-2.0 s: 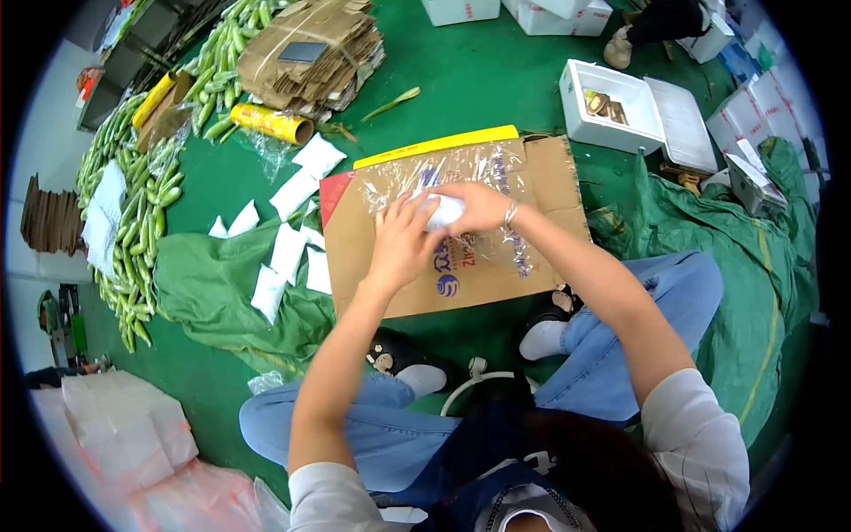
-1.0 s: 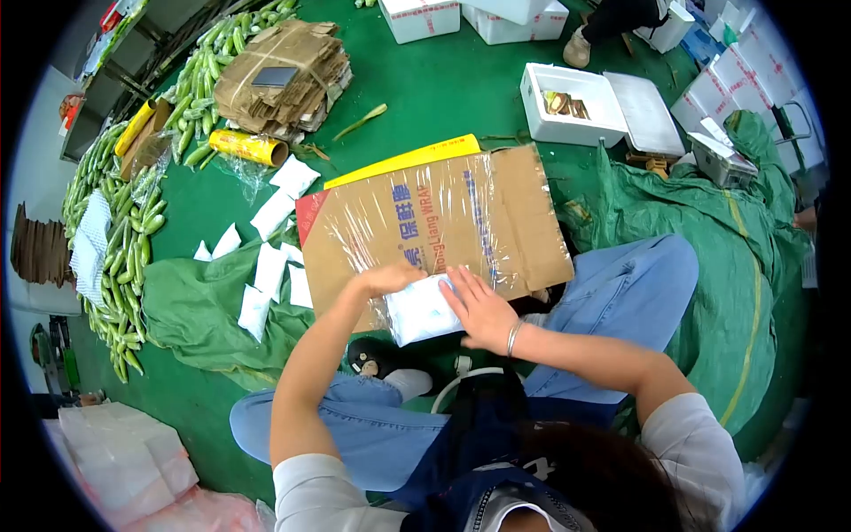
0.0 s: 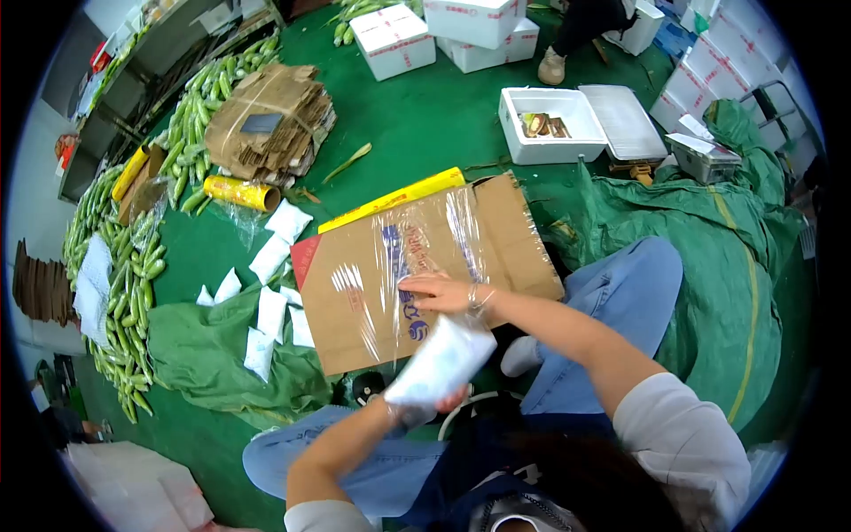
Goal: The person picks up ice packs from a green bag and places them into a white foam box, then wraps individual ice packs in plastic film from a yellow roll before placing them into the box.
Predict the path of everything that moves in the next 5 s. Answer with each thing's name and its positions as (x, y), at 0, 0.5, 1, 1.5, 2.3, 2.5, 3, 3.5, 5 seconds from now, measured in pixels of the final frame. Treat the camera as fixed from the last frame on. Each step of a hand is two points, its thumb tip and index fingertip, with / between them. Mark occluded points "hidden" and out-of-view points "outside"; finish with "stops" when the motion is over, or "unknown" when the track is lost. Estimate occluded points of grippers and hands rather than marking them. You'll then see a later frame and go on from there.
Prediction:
white ice pack: (441, 363) (439, 362) (412, 330) (462, 403) hidden hidden outside hidden hidden
white ice pack: (302, 327) (302, 327) (302, 327) (302, 327) (302, 327) (302, 327) (302, 327) (302, 327) (419, 224)
clear plastic film sheet: (410, 263) (415, 260) (415, 260) (415, 260) (415, 260) (415, 260) (415, 260) (415, 260) (387, 270)
left hand: (447, 360)/(466, 382) (444, 355)/(454, 345) (439, 349)/(448, 344) (444, 383)/(458, 378) unknown
right hand: (417, 307)/(400, 288) (458, 323)/(455, 312) (418, 400)/(423, 360) (436, 369)/(438, 366) (299, 362)/(299, 365) (303, 360)/(304, 364) (313, 368)/(316, 371) (340, 363)/(344, 361) (408, 282)/(423, 224)

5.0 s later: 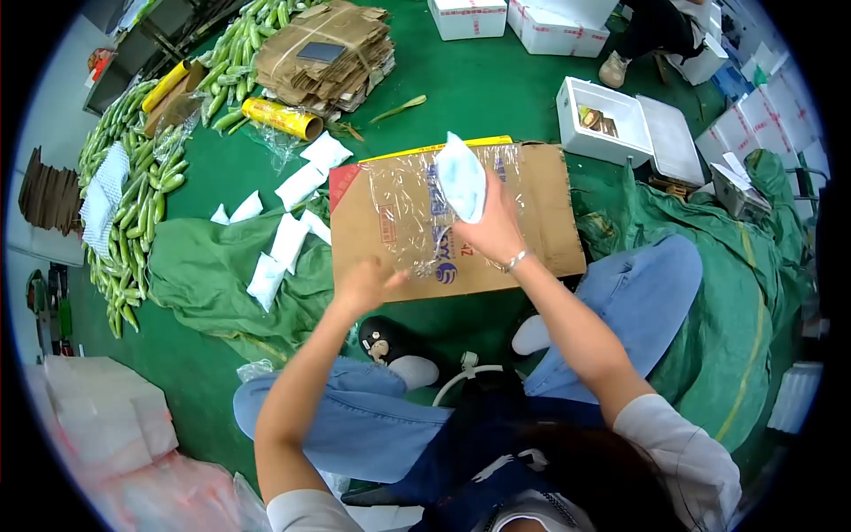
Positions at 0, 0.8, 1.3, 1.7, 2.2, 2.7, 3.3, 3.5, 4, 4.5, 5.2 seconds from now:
white ice pack: (461, 180) (452, 205) (463, 218) (440, 288) (458, 247) (462, 331) (450, 274) (416, 280) (442, 323) outside outside
clear plastic film sheet: (428, 213) (446, 177) (450, 180) (450, 212) (442, 195) (446, 209) (459, 201) stops
left hand: (405, 269)/(376, 257) (441, 232)/(448, 184) (472, 243)/(459, 211) (452, 250)/(445, 262) (480, 234)/(455, 219) (491, 315)/(499, 348) (452, 287)/(470, 275) (424, 280)/(429, 272) (391, 373)/(405, 343) unknown
right hand: (455, 224)/(482, 170) (461, 229)/(479, 184) (509, 164)/(509, 162) (493, 309)/(485, 259) (444, 195)/(435, 224) (447, 231)/(433, 232) (528, 240)/(521, 243) (475, 326)/(503, 271) (379, 386)/(382, 387) (294, 393)/(281, 389) (311, 350)/(309, 349)

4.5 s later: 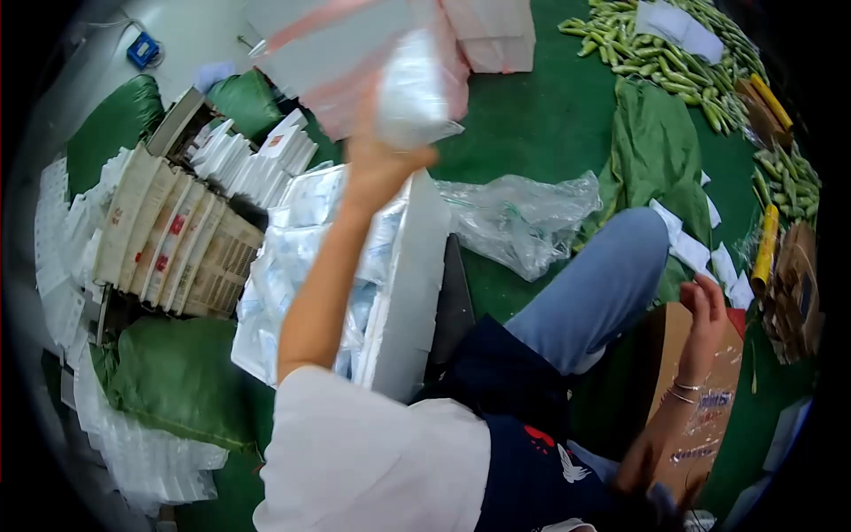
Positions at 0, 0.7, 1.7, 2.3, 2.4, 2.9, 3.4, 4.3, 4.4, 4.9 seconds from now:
white ice pack: (414, 90) (248, 349) hidden hidden hidden hidden hidden hidden hidden hidden
white ice pack: (691, 253) (691, 253) (691, 253) (695, 259) (690, 254) (750, 381) (726, 422) (703, 422) (705, 422) (688, 422)
clear plastic film sheet: (702, 426) (702, 426) (702, 426) (702, 426) (702, 426) (702, 426) (687, 399) (714, 413) (711, 416) (717, 412)
left hand: (427, 156)/(382, 82) (251, 335)/(234, 348) (514, 142)/(521, 125) (688, 265)/(704, 245) (693, 261)/(703, 243) (754, 388)/(761, 370) (672, 375)/(680, 353) (695, 403)/(722, 416) (698, 410)/(724, 421) (700, 432)/(706, 424)
right hand: (696, 293)/(694, 279) (661, 284)/(658, 280) (681, 302)/(681, 300) (697, 362)/(696, 361) (702, 355)/(702, 354) (734, 364)/(747, 376) (697, 432)/(724, 451) (686, 424)/(703, 438) (664, 435)/(684, 446) (705, 437)/(712, 435)

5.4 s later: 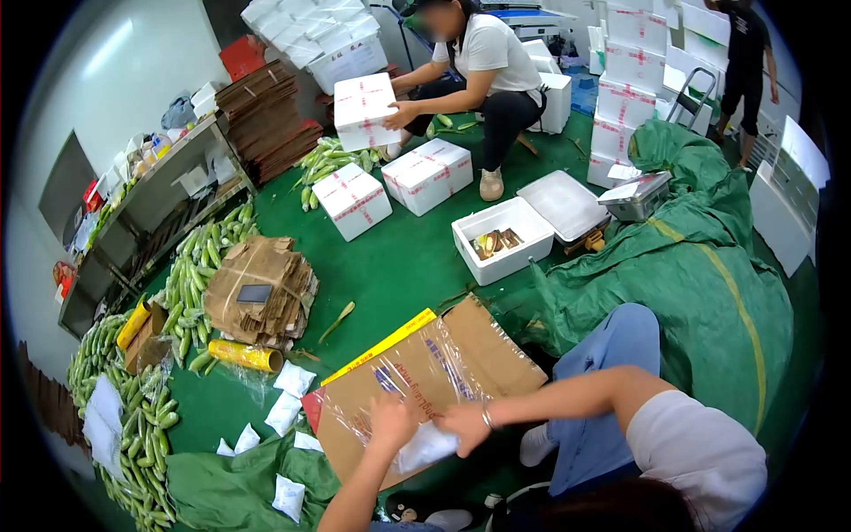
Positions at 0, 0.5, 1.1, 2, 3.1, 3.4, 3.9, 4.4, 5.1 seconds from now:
white ice pack: (425, 447) (418, 408) (498, 525) (455, 483) (527, 493) (489, 494) (457, 515) hidden hidden
left hand: (423, 415)/(414, 410) (425, 404)/(403, 395) (501, 490)/(511, 508) (421, 482)/(424, 471) (483, 483)/(496, 486) (443, 471)/(470, 463) (428, 484)/(459, 466) unknown
right hand: (465, 449)/(441, 423) (388, 391)/(396, 406) (424, 440)/(414, 429) (436, 448)/(445, 443) (471, 478)/(464, 480) (456, 450)/(450, 452) (420, 482)/(426, 475) (295, 478)/(295, 482) (334, 504)/(338, 506)

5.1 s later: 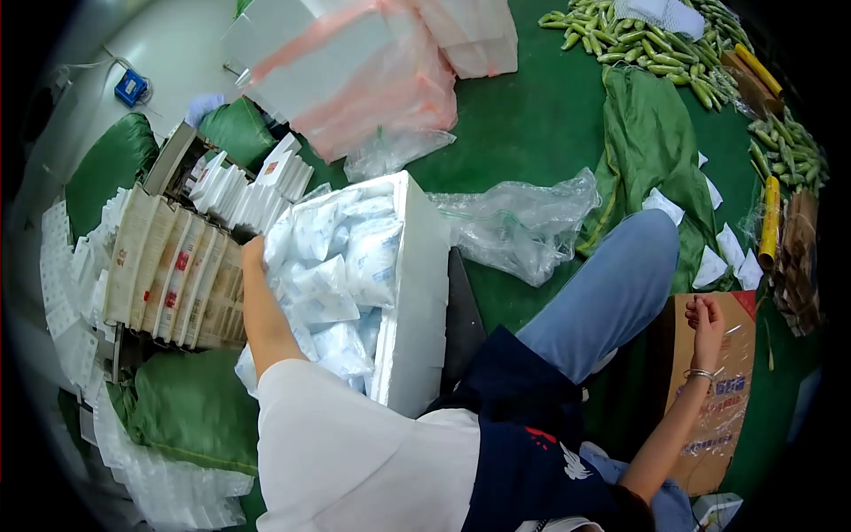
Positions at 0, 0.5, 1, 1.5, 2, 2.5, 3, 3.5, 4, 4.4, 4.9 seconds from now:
white ice pack: (664, 207) (664, 207) (669, 213) (713, 201) (711, 431) (734, 395) (733, 402) (734, 405) (736, 410) (709, 403) (689, 400)
clear plastic film sheet: (714, 412) (714, 412) (714, 412) (714, 412) (714, 412) (725, 387) (740, 402) (733, 418) (739, 415) (735, 393) (727, 393)
left hand: (264, 232)/(264, 243) (417, 122)/(416, 121) (660, 217)/(668, 202) (712, 199)/(713, 201) (710, 354)/(729, 328) (716, 347)/(710, 342) (719, 396)/(742, 396) (722, 393)/(742, 397) (725, 402)/(744, 396) (704, 409)/(713, 389) (703, 408)/(717, 398)
right hand: (700, 299)/(695, 299) (688, 313)/(686, 311) (680, 398)/(678, 397) (703, 347)/(711, 349) (696, 419)/(707, 440) (707, 411)/(741, 411) (716, 411)/(737, 401) (711, 481)/(710, 486) (712, 471)/(715, 469) (709, 431)/(718, 426) (672, 424)/(707, 409)

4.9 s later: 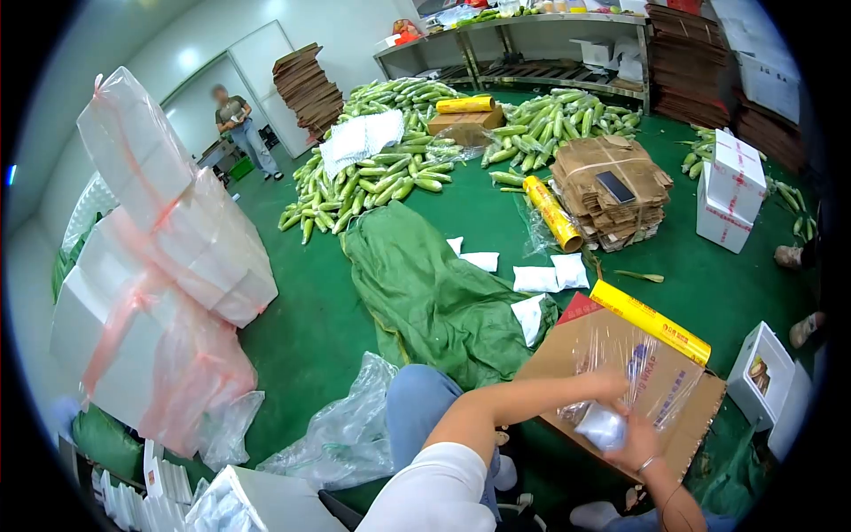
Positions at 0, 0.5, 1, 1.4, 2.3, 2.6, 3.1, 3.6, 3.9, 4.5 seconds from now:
white ice pack: (602, 427) (625, 407) (497, 529) (536, 428) (543, 443) (512, 460) (489, 446) (173, 472) hidden hidden
clear plastic film sheet: (634, 375) (635, 360) (616, 407) (630, 419) (630, 419) (630, 419) (630, 419) (630, 419) (630, 419) hidden
left hand: (624, 412)/(631, 387) (648, 390)/(637, 381) (533, 509)/(542, 515) (534, 422)/(567, 429) (520, 433)/(515, 421) (496, 431)/(514, 429) (460, 447)/(485, 444) (146, 490)/(175, 489) unknown
right hand: (608, 455)/(628, 410) (643, 367)/(631, 370) (606, 422)/(614, 393) (576, 379)/(571, 381) (572, 415)/(563, 413) (499, 488)/(512, 456) (449, 505)/(447, 494) (448, 487)/(444, 483) (465, 437)/(466, 434) (495, 406)/(499, 404)

